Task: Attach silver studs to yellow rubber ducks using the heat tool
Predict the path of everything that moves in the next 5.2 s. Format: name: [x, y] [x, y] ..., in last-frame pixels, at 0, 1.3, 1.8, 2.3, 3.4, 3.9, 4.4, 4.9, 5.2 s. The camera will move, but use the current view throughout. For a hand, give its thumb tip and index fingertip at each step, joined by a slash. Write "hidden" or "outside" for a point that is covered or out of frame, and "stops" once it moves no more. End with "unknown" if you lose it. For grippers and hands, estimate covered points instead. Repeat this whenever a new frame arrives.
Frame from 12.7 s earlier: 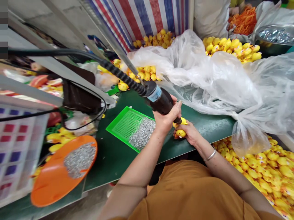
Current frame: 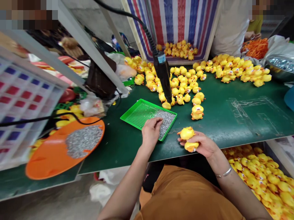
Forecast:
black corded electric tool: [163, 76] [163, 76] [163, 76] [163, 76] [163, 76] [163, 76] [163, 76] [155, 87] [151, 109]
yellow toy duck: [189, 139] [184, 139] [184, 141] [185, 136] [185, 131] [186, 132] [187, 133] [190, 132] [190, 132]
left hand: [161, 121]/[163, 121] [181, 137]/[181, 137] [167, 128]/[168, 127] [162, 124]/[161, 126] [179, 135]/[181, 136] [183, 138]/[183, 139] [165, 103]/[155, 93] [179, 94]/[169, 86] [185, 110]/[173, 103]
right hand: [187, 141]/[183, 133] [177, 152]/[183, 129] [178, 152]/[181, 133] [180, 140]/[181, 129] [183, 129]/[182, 124] [182, 131]/[183, 124] [184, 135]/[184, 131] [183, 129]/[184, 130] [182, 129]/[184, 130]

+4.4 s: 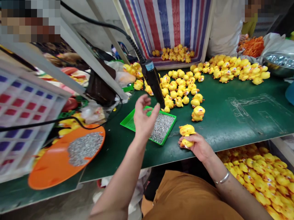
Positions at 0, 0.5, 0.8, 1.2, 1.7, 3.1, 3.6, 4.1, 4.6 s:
black corded electric tool: [153, 82] [148, 92] [143, 114] [145, 121] [169, 118] [173, 110] [171, 106] [182, 108] [158, 104]
left hand: [162, 107]/[153, 98] [174, 97]/[164, 89] [178, 113]/[167, 107] [181, 118]/[170, 111] [194, 117]/[183, 116] [195, 108]/[185, 107] [196, 104]/[186, 102] [202, 108]/[193, 107] [192, 100]/[180, 97]
right hand: [184, 138]/[184, 134] [182, 131]/[184, 133] [182, 132]/[184, 133] [182, 133]/[184, 132] [185, 134]/[185, 129] [182, 135]/[182, 133] [183, 134]/[182, 133] [184, 135]/[182, 134] [183, 130]/[183, 130]

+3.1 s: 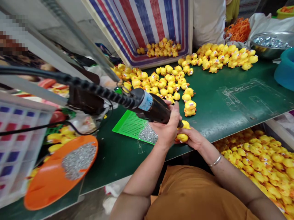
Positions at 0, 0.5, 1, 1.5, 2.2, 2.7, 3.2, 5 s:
black corded electric tool: [155, 109] [152, 105] [166, 105] [132, 106] [108, 125] [119, 124] [148, 111] hidden
yellow toy duck: [183, 132] [183, 131] [184, 132] [183, 127] [181, 125] [180, 125] [182, 124] hidden
left hand: [178, 103]/[169, 103] [179, 99]/[169, 99] [186, 102]/[178, 103] [170, 96]/[159, 94] [159, 108]/[143, 107] [163, 108]/[149, 108] [175, 106]/[166, 107] unknown
right hand: [175, 132]/[176, 130] [175, 131]/[176, 130] [177, 131]/[176, 131] [175, 126]/[176, 126] [174, 125]/[176, 123] [172, 125]/[174, 123] [175, 125]/[176, 120] unknown

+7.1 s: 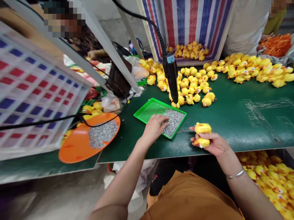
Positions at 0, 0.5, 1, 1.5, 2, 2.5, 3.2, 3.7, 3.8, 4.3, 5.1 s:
left hand: [169, 123]/[170, 122] [169, 119]/[168, 120] [194, 134]/[195, 135] [200, 138]/[202, 138] [188, 130]/[188, 127] [172, 124]/[172, 125] [186, 127]/[184, 125] [197, 131]/[194, 133] [198, 132]/[195, 134] [196, 133]/[195, 135] [183, 83]/[174, 77]
right hand: [199, 135]/[195, 130] [194, 129]/[194, 127] [195, 127]/[196, 127] [197, 128]/[198, 128] [197, 128]/[198, 129] [197, 129]/[198, 129] [194, 131]/[194, 130] [190, 143]/[192, 128] [189, 144]/[193, 129] [188, 147]/[191, 135] [197, 135]/[197, 135]

